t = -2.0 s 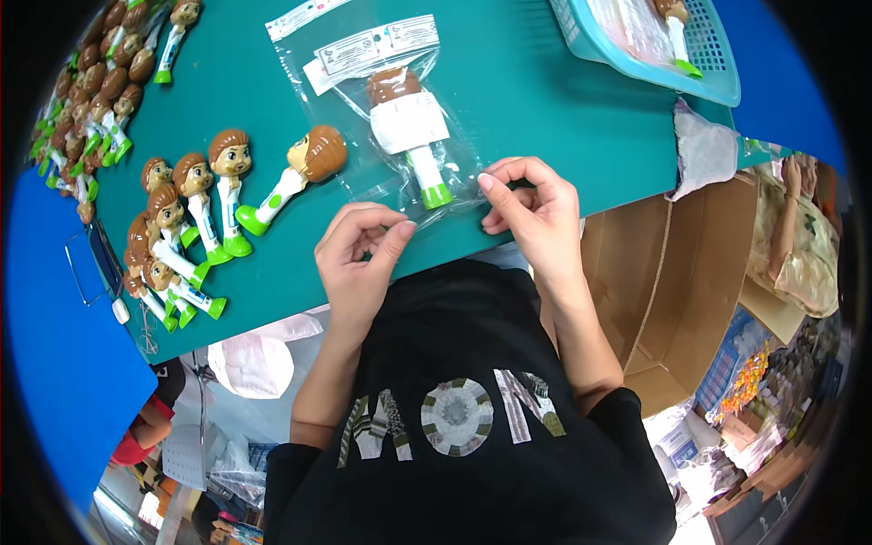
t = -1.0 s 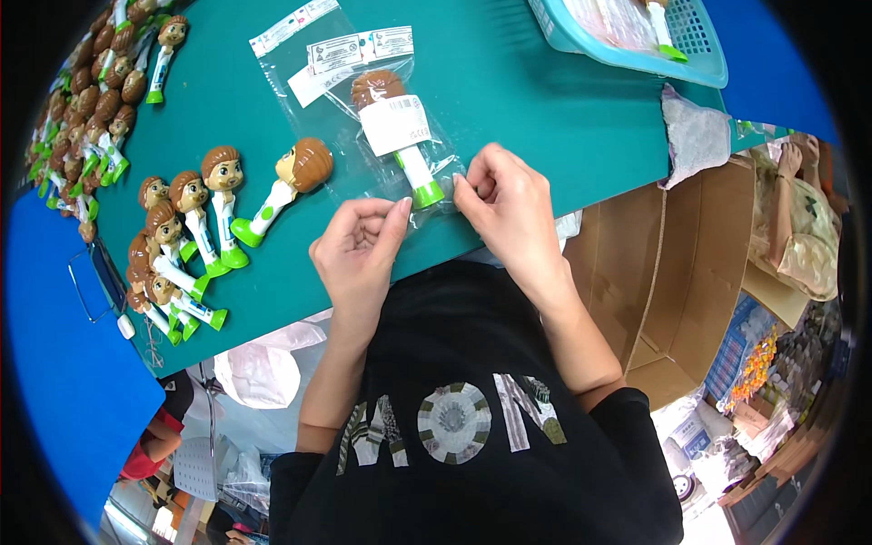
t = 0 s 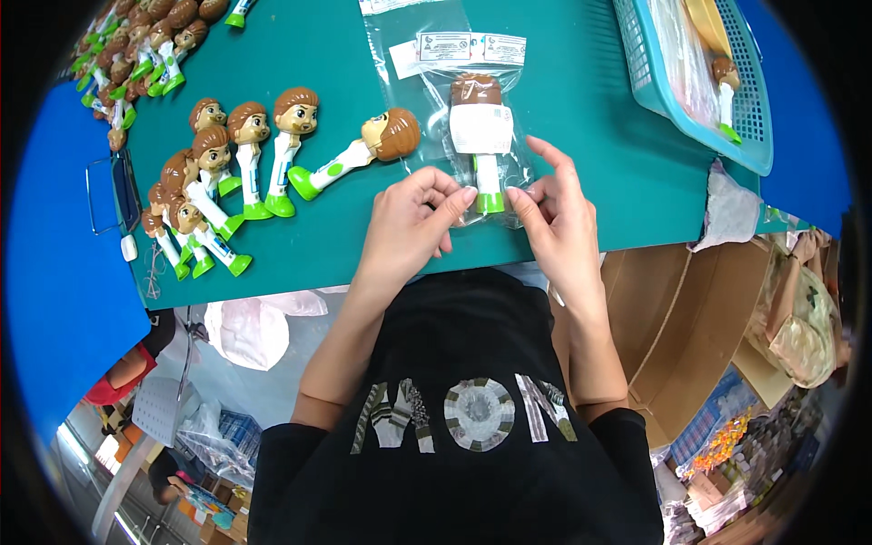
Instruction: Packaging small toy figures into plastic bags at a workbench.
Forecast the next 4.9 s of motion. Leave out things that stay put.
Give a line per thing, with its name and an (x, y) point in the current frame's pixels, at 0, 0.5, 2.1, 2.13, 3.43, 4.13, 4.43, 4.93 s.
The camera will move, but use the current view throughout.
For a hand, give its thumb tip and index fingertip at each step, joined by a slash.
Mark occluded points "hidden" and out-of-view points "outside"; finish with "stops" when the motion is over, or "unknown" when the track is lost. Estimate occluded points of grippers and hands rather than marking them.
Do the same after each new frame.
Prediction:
brown-haired toy figure: (358, 153) (358, 153) (391, 156) (388, 159) (520, 64) (486, 169) (482, 152) (454, 82)
clear plastic bag with header and label: (422, 84) (422, 84) (422, 84) (422, 84) (437, 78) (465, 99) (460, 96) (450, 92)
left hand: (472, 194)/(461, 199) (471, 207)/(460, 213) (421, 156)/(375, 119) (429, 161)/(380, 117) (437, 195)/(437, 148) (460, 198)/(481, 146) (471, 212)/(486, 163) (452, 210)/(466, 163)
right hand: (514, 192)/(531, 146) (510, 198)/(517, 199) (444, 239)/(455, 173) (446, 236)/(457, 174) (543, 141)/(504, 116) (513, 236)/(501, 215) (492, 231)/(515, 189) (477, 152)/(479, 106)

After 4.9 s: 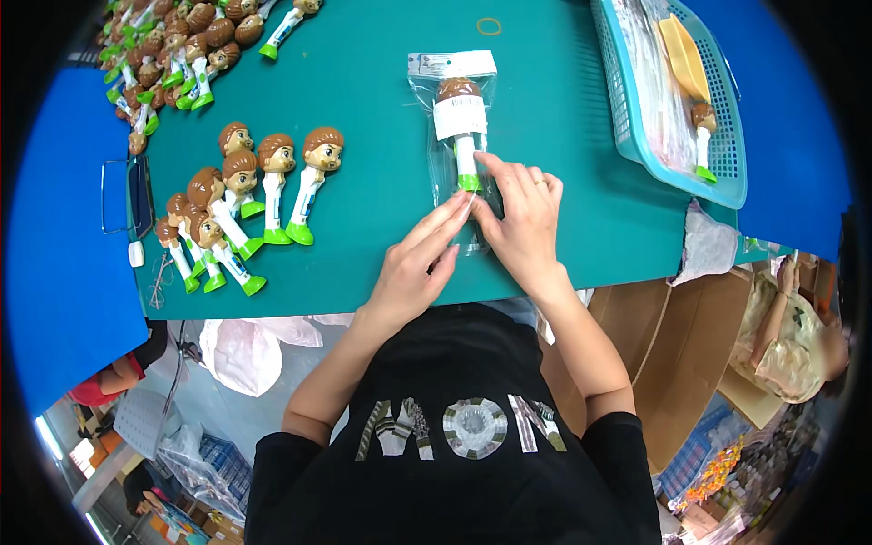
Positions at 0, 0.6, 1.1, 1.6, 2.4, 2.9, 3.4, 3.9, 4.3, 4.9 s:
brown-haired toy figure: (462, 134) (465, 128) (463, 129) (462, 129) (454, 133) (455, 135) (448, 134) (459, 137) (459, 149) (458, 154)
left hand: (454, 248)/(469, 207) (443, 256)/(443, 241) (438, 250)/(439, 240) (427, 249)/(431, 243) (434, 224)/(433, 229) (412, 225)/(413, 227) (405, 229)/(404, 227) (418, 223)/(432, 219) (403, 230)/(404, 227) (435, 248)/(449, 241)
right hand: (478, 197)/(482, 156) (466, 243)/(464, 228) (449, 248)/(450, 227) (439, 252)/(443, 241) (450, 252)/(451, 243) (614, 321)/(610, 314) (567, 298)/(564, 304) (501, 222)/(491, 217) (507, 232)/(508, 227) (510, 228)/(514, 226)

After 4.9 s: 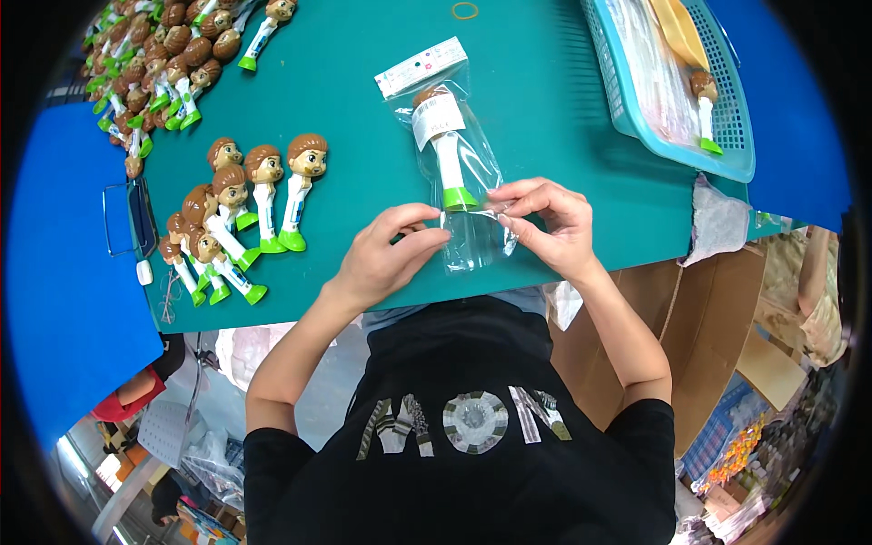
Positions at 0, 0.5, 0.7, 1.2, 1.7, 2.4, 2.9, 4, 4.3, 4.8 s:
brown-haired toy figure: (446, 147) (452, 166) (447, 170) (442, 179) (450, 186) (446, 188) (446, 188) (438, 190) (456, 194) (477, 197)
clear plastic bag with header and label: (446, 147) (449, 164) (446, 168) (441, 169) (447, 173) (442, 176) (444, 176) (438, 178) (458, 177) (482, 178)
left hand: (431, 245)/(443, 238) (410, 256)/(415, 251) (417, 265)/(416, 262) (405, 258)/(400, 253) (419, 250)/(414, 250) (421, 256)/(417, 262) (421, 259)/(415, 267) (412, 277)/(404, 256) (419, 255)/(405, 255) (413, 242)/(420, 233)
right hand: (505, 220)/(509, 218) (511, 244)/(508, 238) (506, 260)/(502, 251) (498, 265)/(496, 257) (500, 242)/(503, 249) (496, 245)/(503, 252) (487, 240)/(498, 251) (498, 254)/(509, 240) (486, 256)/(503, 258) (494, 258)/(507, 262)

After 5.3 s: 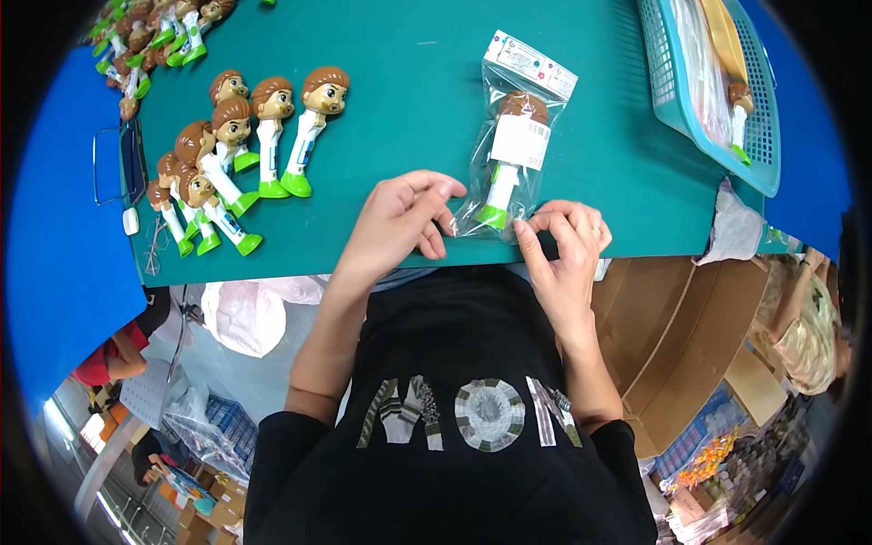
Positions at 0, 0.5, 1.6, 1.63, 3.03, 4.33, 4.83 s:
brown-haired toy figure: (511, 159) (506, 161) (490, 157) (492, 157) (396, 77) (406, 92) (388, 89)
clear plastic bag with header and label: (518, 140) (511, 142) (489, 142) (492, 141) (379, 47) (388, 55) (377, 54)
left hand: (457, 189)/(462, 196) (475, 202)/(462, 213) (441, 203)/(446, 215) (435, 200)/(442, 210) (424, 157)/(379, 88) (436, 175)/(385, 105) (419, 165)/(378, 99)
right hand: (521, 227)/(534, 232) (520, 227)/(534, 232) (535, 225)/(542, 229) (541, 223)/(546, 225) (498, 177)/(519, 161) (480, 195)/(503, 186) (540, 165)/(559, 161)

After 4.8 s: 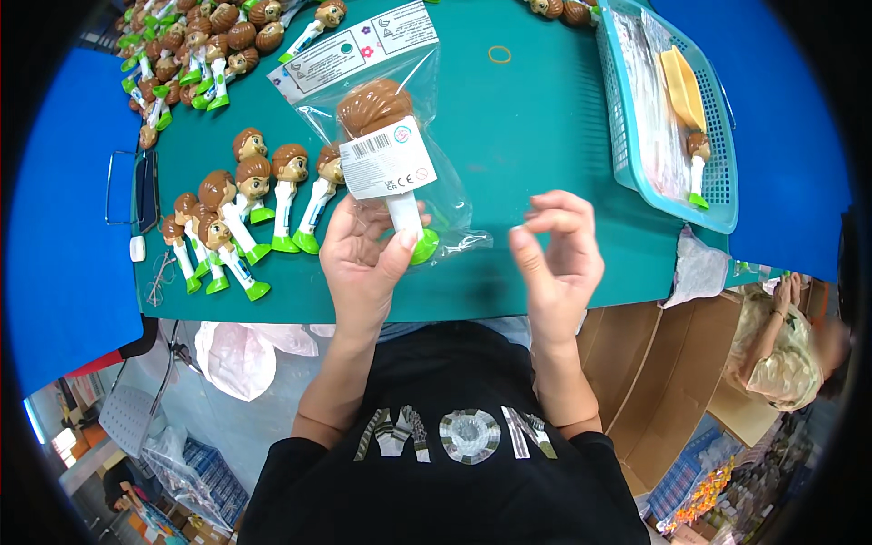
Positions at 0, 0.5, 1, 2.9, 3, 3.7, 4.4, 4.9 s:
brown-haired toy figure: (390, 170) (412, 178) (427, 187) (566, 343) (557, 332) hidden hidden hidden
clear plastic bag with header and label: (381, 139) (404, 148) (423, 154) (571, 340) (563, 328) hidden hidden hidden
left hand: (412, 236)/(381, 179) (427, 244)/(392, 184) (437, 254)/(402, 194) (443, 218)/(461, 208) (450, 220)/(466, 209) (476, 337)/(479, 308) (382, 318)/(387, 290) (369, 258)/(374, 231)
right hand: (507, 235)/(523, 231) (465, 262)/(481, 247) (466, 272)/(491, 263) (569, 344)/(581, 347) (570, 343)/(583, 348) (699, 371)/(703, 365) (555, 298)/(554, 289) (634, 165)/(631, 154)

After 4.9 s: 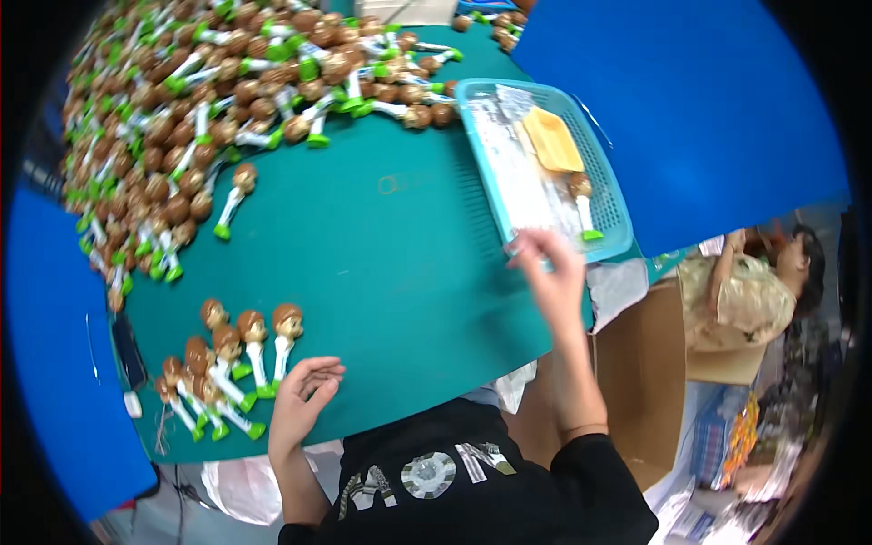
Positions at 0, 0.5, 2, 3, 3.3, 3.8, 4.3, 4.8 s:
brown-haired toy figure: (283, 349) (283, 349) (283, 349) (285, 338) (345, 349) (479, 282) (395, 270) (421, 298)
stack of clear plastic bags: hidden hidden (390, 254) (358, 309) stops
left hand: (336, 384)/(334, 362) (368, 354)/(368, 333) (372, 289)/(367, 263) (299, 356)/(275, 327) (345, 361)/(337, 331) (384, 350)/(376, 337) (387, 359)/(384, 350) (371, 361)/(370, 334)
right hand: (515, 250)/(511, 241) (555, 198)/(562, 192) (423, 295)/(407, 275) (428, 344)/(424, 336) (411, 381)/(395, 367) (496, 333)/(476, 319) (423, 316)/(401, 308) (446, 355)/(433, 337)

